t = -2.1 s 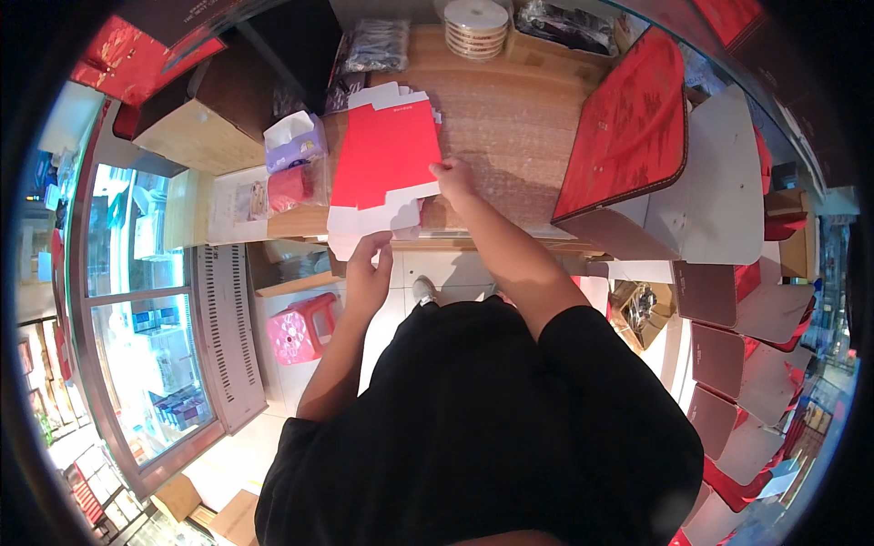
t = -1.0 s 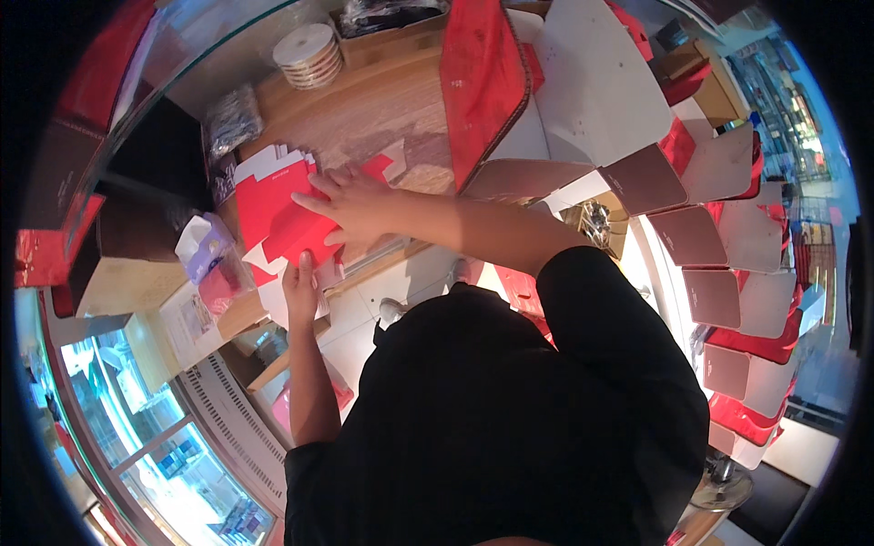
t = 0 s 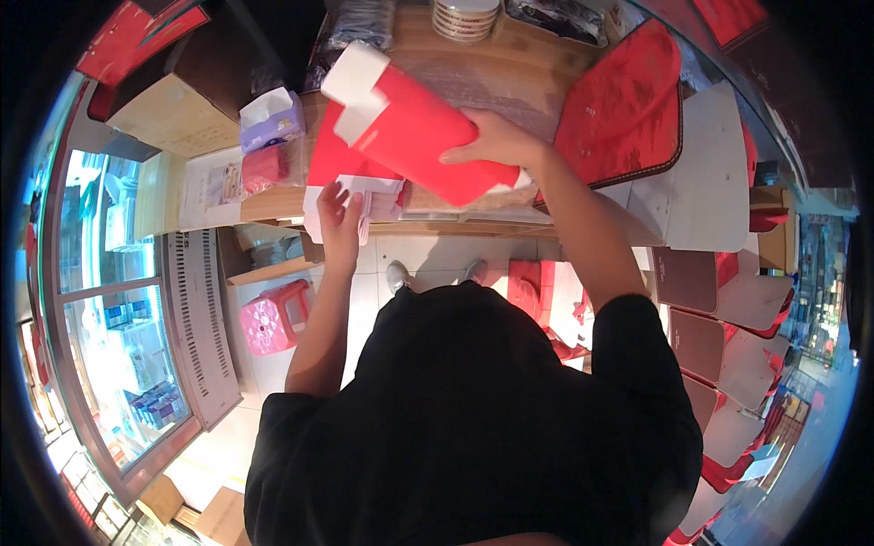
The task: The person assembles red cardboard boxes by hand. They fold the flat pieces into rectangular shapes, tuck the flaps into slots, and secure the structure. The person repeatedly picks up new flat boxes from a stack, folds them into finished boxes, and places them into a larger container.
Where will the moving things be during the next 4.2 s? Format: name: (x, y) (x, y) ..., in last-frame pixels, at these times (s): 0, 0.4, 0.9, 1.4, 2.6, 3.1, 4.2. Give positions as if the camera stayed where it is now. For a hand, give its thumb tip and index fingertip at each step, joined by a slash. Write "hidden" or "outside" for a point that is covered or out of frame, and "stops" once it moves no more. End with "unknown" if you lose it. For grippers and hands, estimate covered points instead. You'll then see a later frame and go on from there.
red cardboard box: (421, 134) (433, 168) (459, 177) (491, 204) (501, 178) (497, 170) (468, 189)
left hand: (360, 194)/(337, 178) (413, 179)/(375, 133) (434, 187)/(368, 100) (457, 203)/(402, 82) (461, 170)/(427, 115) (477, 169)/(447, 76) (468, 152)/(440, 103)
right hand: (449, 169)/(439, 135) (472, 210)/(483, 117) (491, 224)/(558, 99) (538, 229)/(540, 117) (546, 194)/(563, 143) (535, 186)/(554, 142) (508, 170)/(500, 102)

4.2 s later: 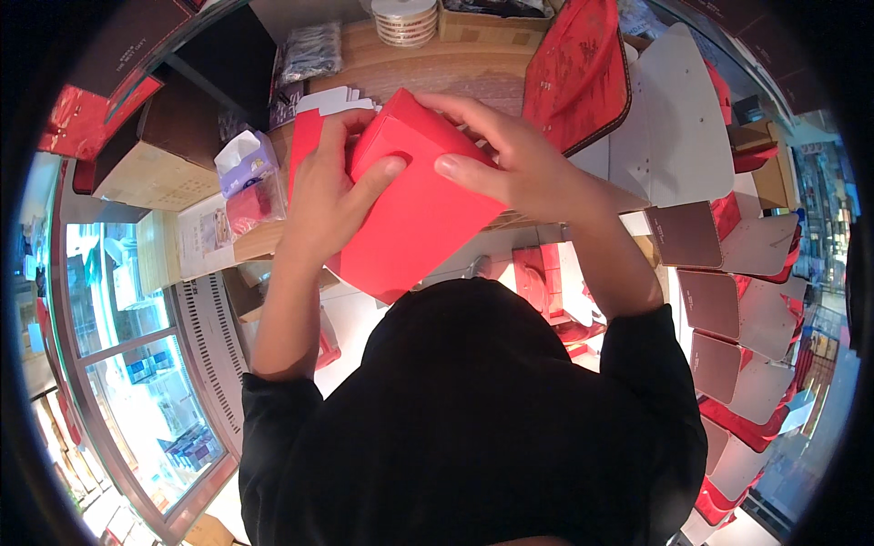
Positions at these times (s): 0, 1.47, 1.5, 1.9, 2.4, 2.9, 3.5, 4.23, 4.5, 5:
red cardboard box: (412, 194) (409, 188) (409, 189) (403, 202) (398, 206) (396, 209) (424, 205) (471, 174) (470, 171) (480, 182)
left hand: (402, 159)/(372, 118) (384, 160)/(359, 122) (384, 160)/(359, 122) (393, 165)/(369, 120) (395, 170)/(373, 127) (398, 166)/(377, 128) (413, 165)/(403, 105) (418, 162)/(395, 99) (409, 159)/(395, 104) (374, 145)/(402, 114)
right hand: (444, 166)/(424, 101) (438, 137)/(428, 70) (437, 137)/(429, 69) (431, 160)/(417, 101) (435, 163)/(415, 108) (420, 194)/(418, 108) (439, 179)/(408, 118) (495, 134)/(491, 72) (499, 124)/(496, 64) (505, 132)/(491, 76)

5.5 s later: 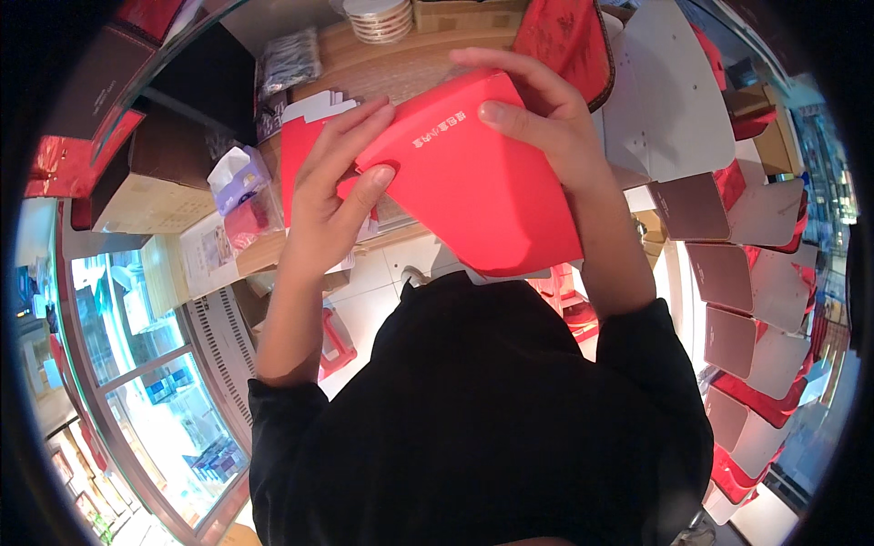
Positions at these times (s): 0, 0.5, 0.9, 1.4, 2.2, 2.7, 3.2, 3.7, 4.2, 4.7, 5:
red cardboard box: (474, 175) (460, 165) (456, 163) (423, 180) (419, 234) (414, 237) (389, 195) (394, 179) (383, 121) (384, 183) (398, 199)
left hand: (389, 167)/(393, 113) (393, 164)/(388, 112) (396, 169)/(397, 118) (367, 139)/(367, 94) (409, 182)/(409, 132) (408, 181)/(415, 143) (357, 143)/(364, 99) (366, 151)/(353, 114) (279, 187)/(251, 165) (357, 194)/(296, 144) (360, 192)/(308, 131)
right hand: (484, 117)/(469, 58) (494, 119)/(473, 63) (493, 132)/(484, 76) (489, 135)/(479, 92) (431, 157)/(391, 126) (441, 156)/(391, 139) (435, 161)/(422, 88) (444, 157)/(436, 96) (476, 155)/(495, 122) (417, 185)/(427, 63) (424, 208)/(424, 104)

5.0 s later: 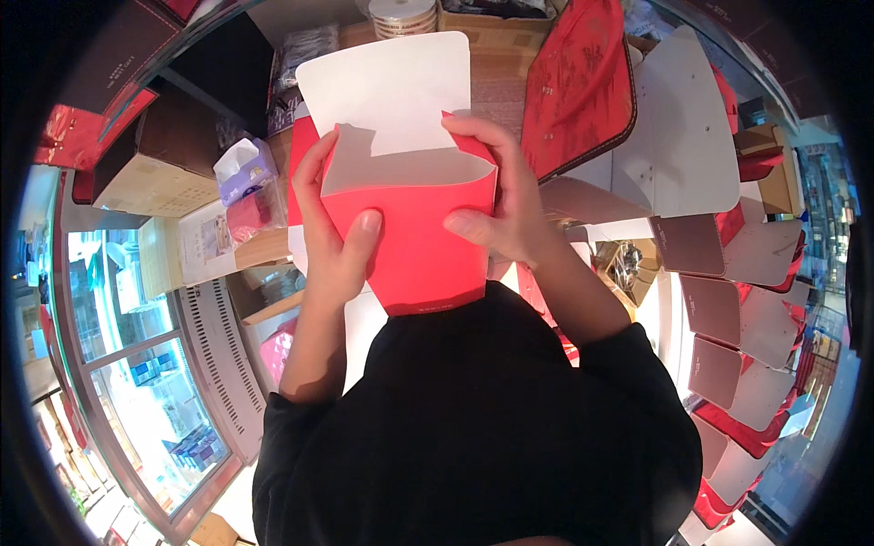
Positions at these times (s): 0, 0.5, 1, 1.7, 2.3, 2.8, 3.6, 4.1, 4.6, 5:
red cardboard box: (414, 218) (434, 237) (427, 241) (436, 236) (440, 240) (447, 242) (447, 248) (445, 233) (452, 172) (451, 175)
left hand: (378, 208)/(329, 137) (389, 221)/(369, 156) (374, 224)/(362, 170) (379, 201)/(374, 169) (372, 212)/(376, 180) (381, 224)/(377, 188) (405, 210)/(399, 169) (428, 190)/(415, 122) (450, 243)/(412, 120) (447, 241)/(412, 126)
right hand: (438, 230)/(449, 126) (469, 221)/(465, 148) (469, 218)/(463, 172) (474, 192)/(474, 166) (482, 201)/(483, 180) (478, 208)/(500, 146) (479, 207)/(467, 168) (471, 220)/(447, 151) (478, 148)/(466, 95) (490, 140)/(471, 96)

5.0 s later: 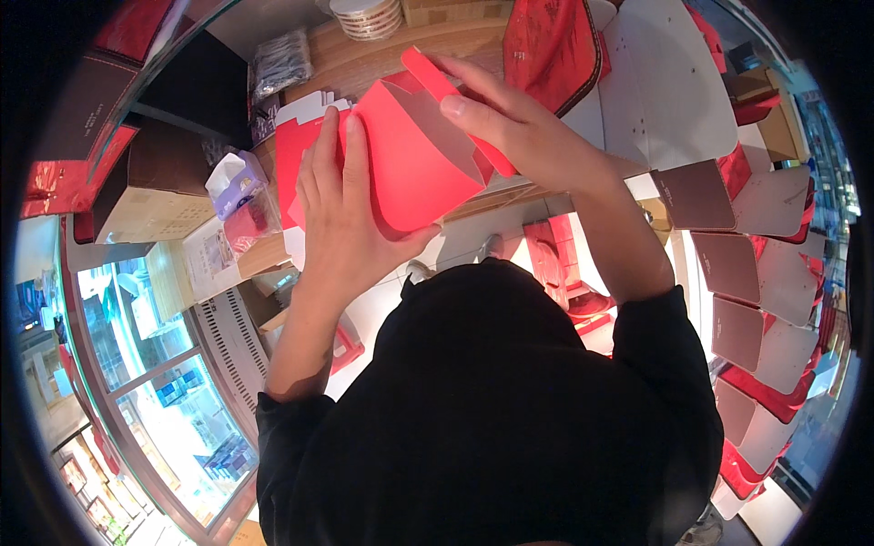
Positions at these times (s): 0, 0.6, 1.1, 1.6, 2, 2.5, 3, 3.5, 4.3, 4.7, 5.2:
red cardboard box: (412, 153) (403, 155) (416, 158) (404, 155) (420, 177) (431, 211) (434, 182) (582, 181) (661, 226) (686, 81) (572, 73)
left hand: (427, 221)/(359, 111) (419, 220)/(362, 110) (429, 221)/(390, 117) (430, 214)/(384, 114) (421, 184)/(346, 95) (390, 157)/(382, 129) (406, 176)/(337, 90) (542, 251)/(514, 130) (606, 218)/(677, 164) (584, 64)/(595, 15) (525, 55)/(536, 13)
right hand: (442, 110)/(423, 70) (431, 126)/(413, 64) (429, 97)/(409, 64) (408, 163)/(398, 78) (449, 154)/(428, 105) (457, 140)/(437, 119) (480, 164)/(466, 121) (581, 258)/(609, 174) (668, 271)/(710, 201) (694, 108)/(716, 93) (581, 97)/(588, 65)

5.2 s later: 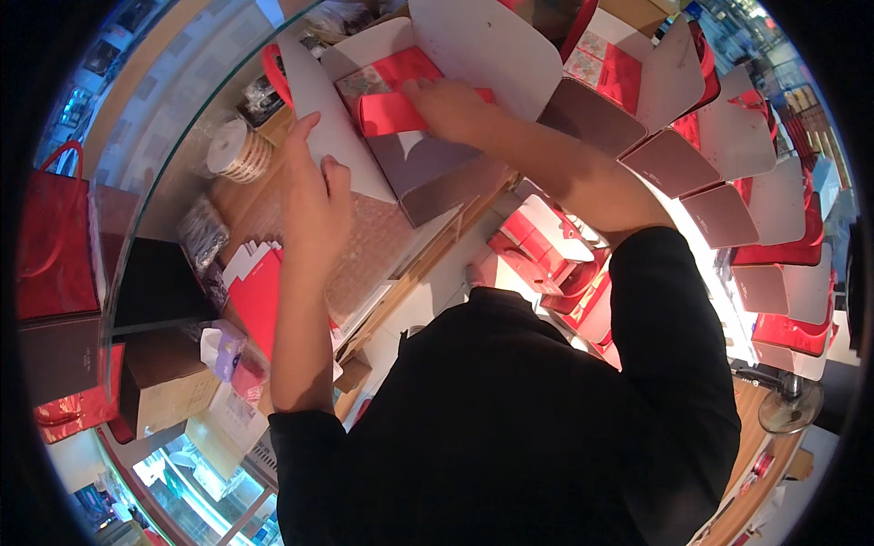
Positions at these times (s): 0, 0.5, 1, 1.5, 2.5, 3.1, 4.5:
red cardboard box: (410, 112) (402, 103) (425, 145) (412, 124) hidden hidden hidden
red cardboard box: (257, 298) (257, 298) (257, 298) (257, 298) (272, 308) (275, 288) (255, 338)
left hand: (328, 160)/(313, 117) (323, 166)/(304, 120) (322, 164)/(309, 116) (338, 162)/(329, 108) (309, 354)/(290, 348) (273, 340)/(250, 333) (272, 354)/(242, 336)
right hand: (432, 126)/(417, 95) (427, 111)/(406, 76) (425, 156)/(415, 139) (419, 130)/(389, 109) (316, 293)/(326, 280) (310, 253)/(310, 250) (312, 316)/(286, 288)

